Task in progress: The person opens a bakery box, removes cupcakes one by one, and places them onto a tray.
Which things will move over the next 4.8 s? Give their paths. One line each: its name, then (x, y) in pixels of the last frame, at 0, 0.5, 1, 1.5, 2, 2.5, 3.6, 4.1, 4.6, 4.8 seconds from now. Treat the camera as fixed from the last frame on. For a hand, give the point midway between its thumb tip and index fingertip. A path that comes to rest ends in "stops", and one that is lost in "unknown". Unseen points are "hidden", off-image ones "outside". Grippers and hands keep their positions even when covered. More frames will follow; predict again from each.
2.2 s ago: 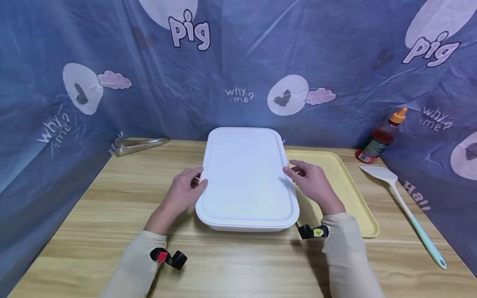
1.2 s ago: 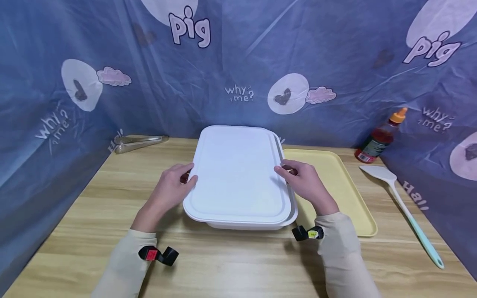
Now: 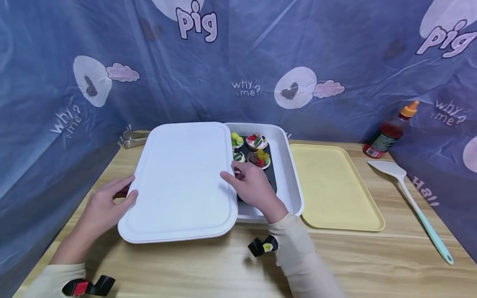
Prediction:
white box lid: (184, 178) (155, 189) (141, 198) (138, 203) (142, 203) (148, 199) (154, 196) stops
left hand: (137, 185) (107, 201) (90, 208) (90, 212) (95, 211) (107, 207) (127, 199) (175, 186) (213, 182) (216, 180)
right hand: (229, 174) (200, 181) (182, 190) (172, 200) (172, 205) (178, 201) (170, 186) (198, 144) (220, 132) (225, 128)

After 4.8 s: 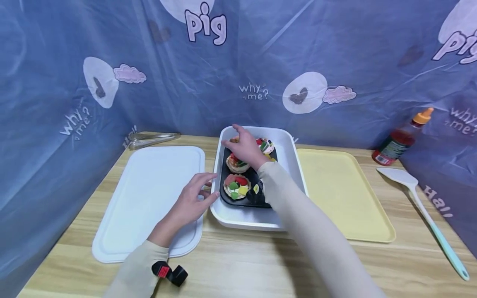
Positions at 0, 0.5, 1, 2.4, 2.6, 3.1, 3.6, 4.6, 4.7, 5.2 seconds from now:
brown cupcake with yellow, green and orange topping: (236, 142) (236, 142) (237, 143) (237, 143) (237, 143) (236, 143) (236, 141) (243, 136) (245, 135) (258, 135)
right hand: (231, 132) (238, 134) (239, 136) (240, 140) (241, 139) (241, 139) (240, 137) (247, 129) (250, 129) (263, 127)

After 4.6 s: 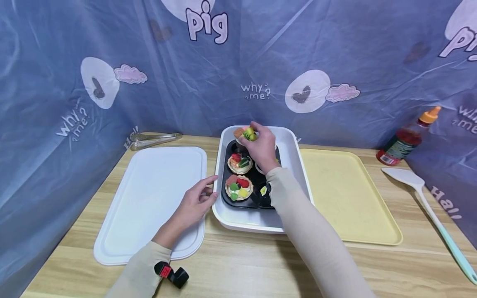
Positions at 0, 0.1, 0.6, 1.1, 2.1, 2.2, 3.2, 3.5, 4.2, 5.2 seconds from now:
brown cupcake with yellow, green and orange topping: (245, 137) (247, 136) (260, 135) (275, 135) (291, 139) (293, 139) (322, 145) (328, 148) (323, 152) (315, 155)
right hand: (250, 129) (252, 129) (266, 127) (281, 128) (298, 131) (301, 131) (333, 138) (340, 140) (333, 147) (324, 150)

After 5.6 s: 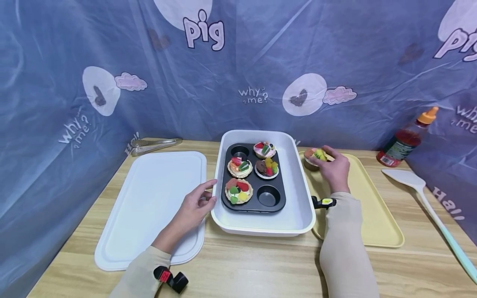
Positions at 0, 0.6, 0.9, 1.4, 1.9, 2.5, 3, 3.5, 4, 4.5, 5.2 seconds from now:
right hand: (323, 152) (328, 146) (316, 138) (283, 124) (265, 129) (268, 136) (267, 141) (267, 146) stops

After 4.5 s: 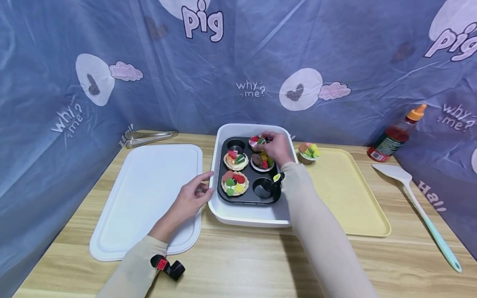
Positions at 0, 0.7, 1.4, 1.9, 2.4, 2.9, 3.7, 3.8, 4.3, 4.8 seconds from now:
tan cupcake with white, red and green topping: (259, 143) (259, 143) (259, 142) (259, 142) (259, 141) (260, 140) (260, 136) (260, 135) (257, 130) (269, 127)
right hand: (263, 141) (262, 140) (262, 138) (263, 137) (263, 136) (264, 135) (265, 128) (265, 127) (261, 122) (275, 118)

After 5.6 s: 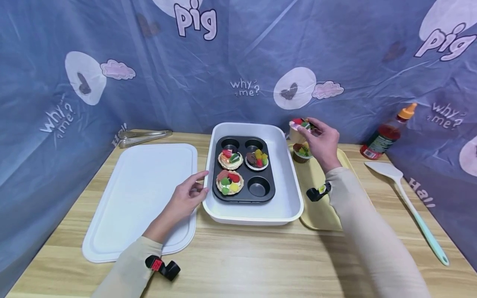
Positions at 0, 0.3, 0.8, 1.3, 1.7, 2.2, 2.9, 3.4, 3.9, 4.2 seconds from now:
tan cupcake with white, red and green topping: (300, 129) (318, 133) (336, 144) (333, 149) (331, 150) (330, 152) stops
right hand: (309, 121) (328, 126) (346, 138) (343, 143) (340, 144) (339, 147) (339, 150) (340, 140) (317, 131) (293, 131)

